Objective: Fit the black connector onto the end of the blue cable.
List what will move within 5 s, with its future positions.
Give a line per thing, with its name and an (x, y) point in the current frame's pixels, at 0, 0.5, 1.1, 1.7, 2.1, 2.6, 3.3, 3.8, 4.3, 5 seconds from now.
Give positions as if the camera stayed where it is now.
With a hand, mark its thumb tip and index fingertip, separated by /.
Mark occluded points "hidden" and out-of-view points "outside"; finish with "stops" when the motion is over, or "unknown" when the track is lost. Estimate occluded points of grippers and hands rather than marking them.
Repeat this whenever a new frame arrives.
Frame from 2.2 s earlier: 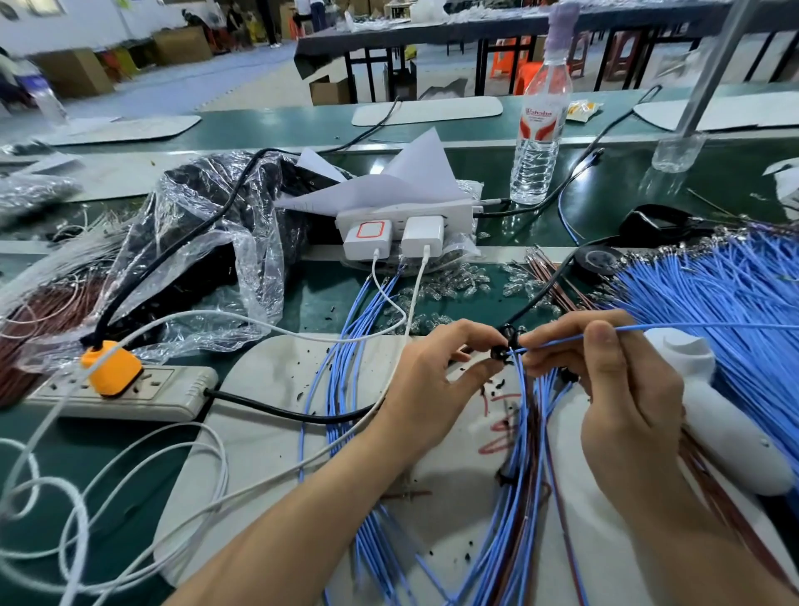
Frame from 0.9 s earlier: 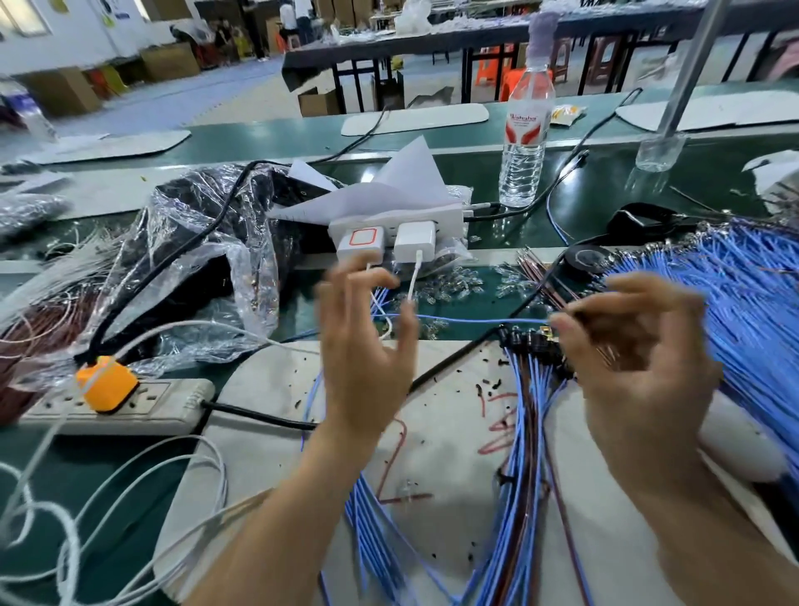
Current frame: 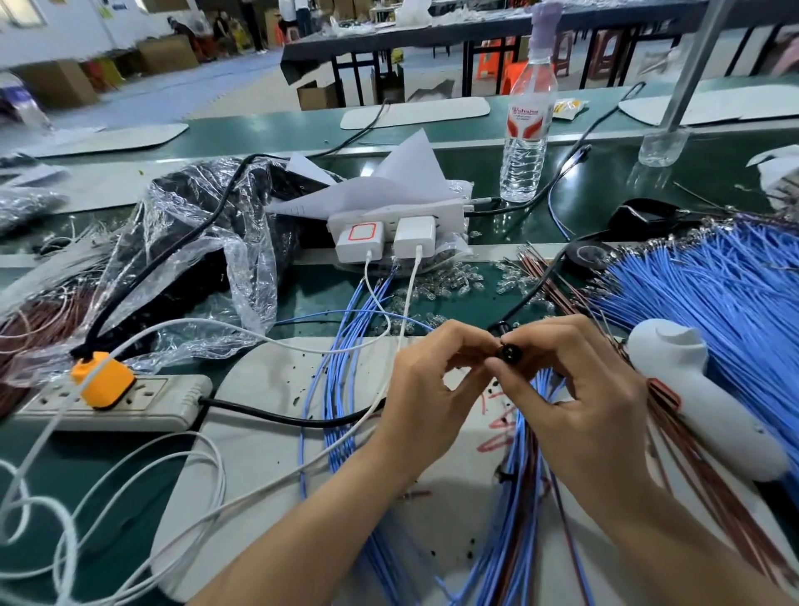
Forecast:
small black connector: (509, 354) (508, 357) (503, 345) (497, 346) (497, 338) (440, 306) (435, 306) (493, 352) (497, 357) (502, 351)
blue cable: (385, 314) (385, 312) (386, 304) (386, 304) (383, 308) (338, 298) (347, 285) (381, 291) (380, 291) (370, 303)
brown cable: hidden hidden hidden hidden (596, 437) (511, 363) (608, 314) (685, 263) (682, 282) (656, 360)
left hand: (496, 356)/(491, 345) (488, 358)/(494, 346) (502, 358)/(506, 327) (496, 356)/(505, 335) (498, 349)/(503, 332) (444, 319)/(454, 313) (436, 318)/(447, 306) (488, 359)/(511, 342) (488, 364)/(514, 341) (498, 356)/(509, 338)
right hand: (496, 353)/(509, 342) (498, 356)/(504, 344) (504, 343)/(511, 339) (602, 351)/(612, 362) (521, 339)/(529, 342) (488, 358)/(488, 349) (565, 309)/(541, 305) (580, 294)/(566, 289) (585, 294)/(572, 290) (515, 335)/(509, 332)

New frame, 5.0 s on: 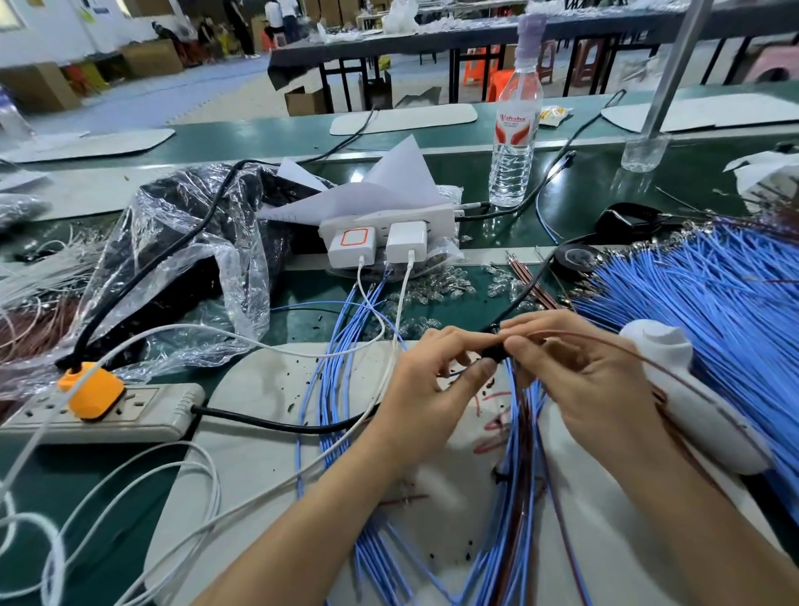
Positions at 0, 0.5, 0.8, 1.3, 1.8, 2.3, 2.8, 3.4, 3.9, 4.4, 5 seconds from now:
small black connector: (494, 352) (472, 336) (422, 311) (456, 330) (472, 335) (493, 356) (506, 370) (515, 376) (470, 335) (476, 337) (481, 351)
blue cable: (365, 307) (353, 308) (338, 314) (347, 313) (358, 313) (377, 308) (380, 312) (373, 309) (361, 304) (366, 293) (373, 282)
brown cable: (643, 359) (618, 328) (454, 397) (469, 371) (498, 430) (506, 460) (512, 474) (505, 488) (498, 471) (503, 456) (520, 460)
left hand: (491, 357)/(502, 340) (471, 349)/(482, 335) (427, 314)/(447, 303) (456, 336)/(470, 318) (492, 348)/(483, 325) (506, 363)/(501, 336) (520, 377)/(512, 353) (511, 382)/(511, 357) (479, 343)/(474, 327) (473, 344)/(479, 324) (478, 355)/(485, 333)
right hand: (507, 336)/(502, 334) (477, 365)/(474, 362) (455, 457)/(478, 453) (465, 399)/(471, 433) (481, 386)/(485, 385) (481, 369)/(488, 359) (483, 389)/(494, 377) (497, 396)/(504, 387) (550, 308)/(539, 303) (504, 300)/(501, 294) (499, 351)/(486, 342)

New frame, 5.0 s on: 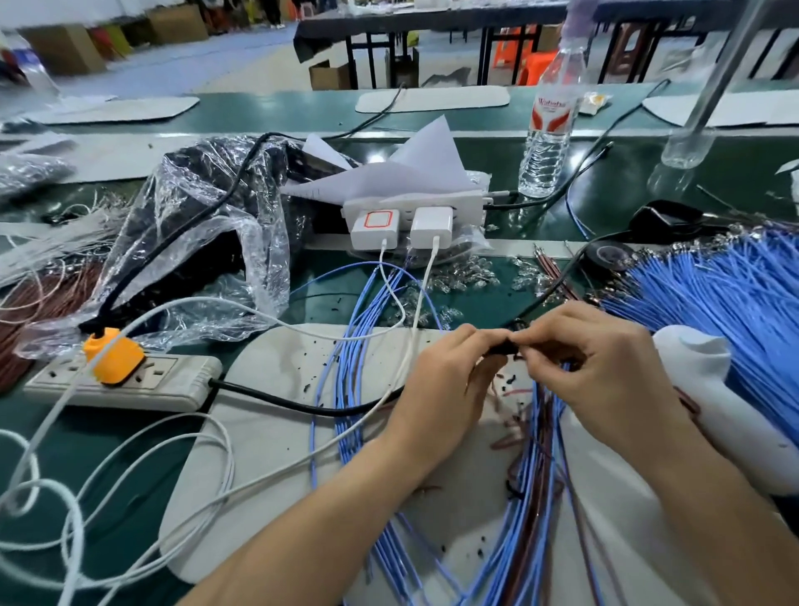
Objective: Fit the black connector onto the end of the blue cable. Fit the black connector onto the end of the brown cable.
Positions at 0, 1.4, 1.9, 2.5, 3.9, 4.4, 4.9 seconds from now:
small black connector: (504, 346) (510, 352) (502, 336) (530, 322) hidden hidden hidden
blue cable: (397, 267) (388, 296) (392, 292) (395, 308) hidden hidden hidden
brown cable: (537, 460) (496, 492) (505, 496) (518, 494) hidden hidden hidden
blue cable: hidden hidden hidden hidden hidden (418, 350) (505, 345)
small bunch of blue cables: (347, 406) (347, 406) (347, 406) (347, 406) (343, 419) (362, 448) (348, 421)
left hand: (501, 350)/(509, 328) (509, 351)/(511, 352) (501, 352)/(502, 300) (499, 366)/(505, 284) (340, 337)/(342, 331) (379, 385)/(400, 403) (376, 354)/(373, 358)
right hand: (524, 348)/(512, 337) (512, 340)/(511, 344) (502, 350)/(509, 320) (510, 330)/(537, 307) (517, 344)/(510, 333) (471, 371)/(471, 343) (592, 302)/(537, 326)

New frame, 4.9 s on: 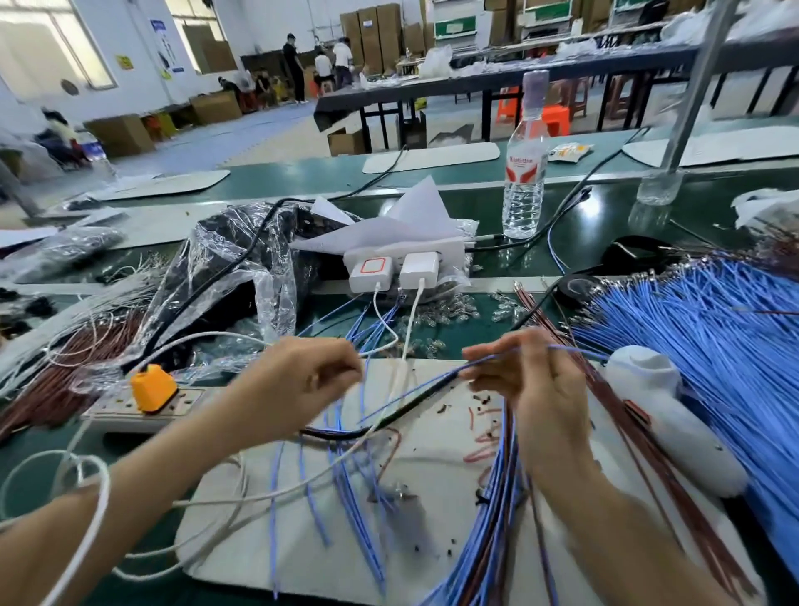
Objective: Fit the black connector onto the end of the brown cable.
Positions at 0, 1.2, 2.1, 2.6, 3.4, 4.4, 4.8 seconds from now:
small black connector: hidden hidden (447, 354) (448, 366) (449, 382) (448, 358) (450, 361)
blue cable: (462, 366) (567, 331) (580, 337) (591, 325) (582, 393) (595, 321) (587, 337)
left hand: (357, 378)/(355, 382) (444, 391)/(457, 379) (449, 366)/(453, 339) (463, 375)/(460, 361) (455, 363)/(453, 368) (453, 369)/(456, 346) (455, 371)/(458, 348)
right hand: (529, 326)/(489, 348) (534, 325)/(511, 335) (529, 329)/(511, 316) (548, 326)/(532, 324) (464, 363)/(462, 360) (483, 345)/(480, 350) (478, 346)/(476, 350)

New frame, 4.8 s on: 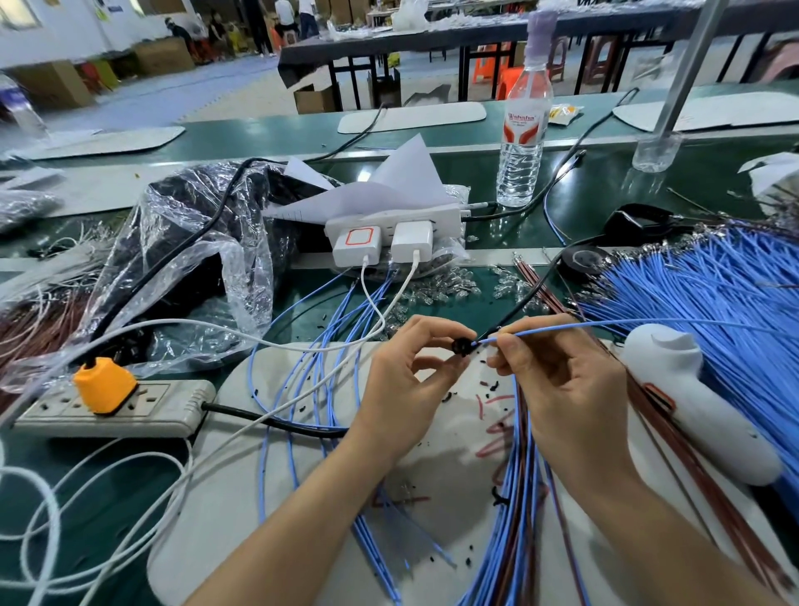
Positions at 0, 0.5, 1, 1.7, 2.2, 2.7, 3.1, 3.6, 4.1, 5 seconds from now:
small black connector: (463, 346) (468, 355) (477, 355) (483, 349) (591, 311) (492, 355) (483, 361) (476, 361) (482, 358) (483, 361)
blue cable: (637, 321) (635, 345) (647, 339) (621, 357) (418, 270) (364, 306) (360, 306) (358, 303) (359, 302) (355, 308)
left hand: (467, 356)/(475, 332) (473, 363)/(468, 346) (477, 364)/(477, 341) (459, 355)/(470, 350) (280, 303)/(270, 288) (471, 359)/(477, 344) (463, 359)/(470, 348) (458, 367)/(470, 350) (465, 366)/(473, 351) (464, 365)/(483, 352)
right hand: (502, 331)/(501, 335) (485, 344)/(479, 350) (520, 322)/(480, 316) (472, 351)/(467, 331) (574, 298)/(576, 298) (481, 353)/(486, 341) (474, 360)/(474, 345) (469, 365)/(462, 345) stops

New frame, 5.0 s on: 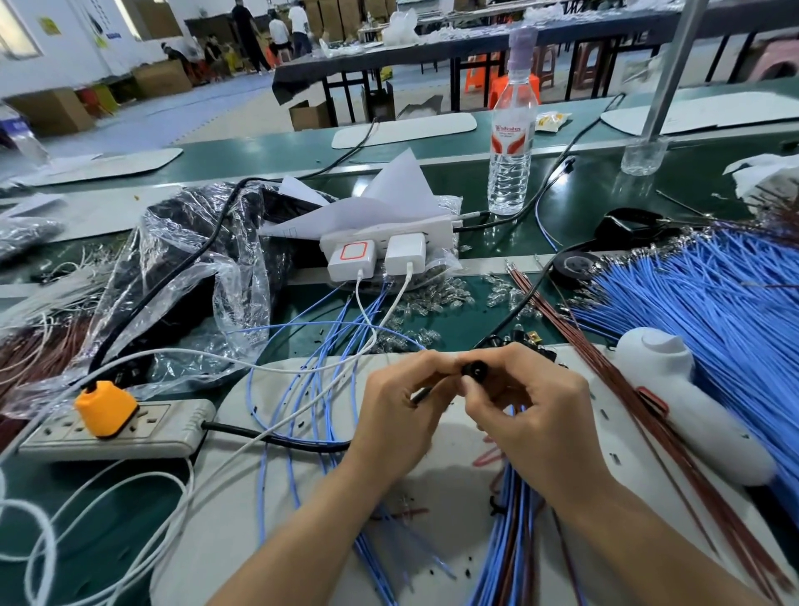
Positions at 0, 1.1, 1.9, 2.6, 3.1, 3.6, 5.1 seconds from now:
small black connector: (474, 371) (459, 368) (441, 354) (425, 345) (472, 376) (477, 380) (465, 372)
blue cable: (347, 324) (346, 326) (337, 329) (322, 325) (352, 315) (353, 314) (337, 303)
brown cable: hidden hidden hidden (602, 362) (544, 284) (519, 289) (528, 292)
left hand: (457, 376)/(474, 362) (459, 378)/(469, 325) (454, 356)/(465, 319) (439, 349)/(451, 323) (478, 384)/(475, 369) (482, 385)/(481, 366) (471, 374)/(472, 356)
right hand: (467, 377)/(455, 357) (450, 372)/(448, 349) (621, 290)/(624, 291) (556, 300)/(543, 309) (524, 316)/(520, 336) (493, 332)/(490, 338) (484, 343)/(481, 351)

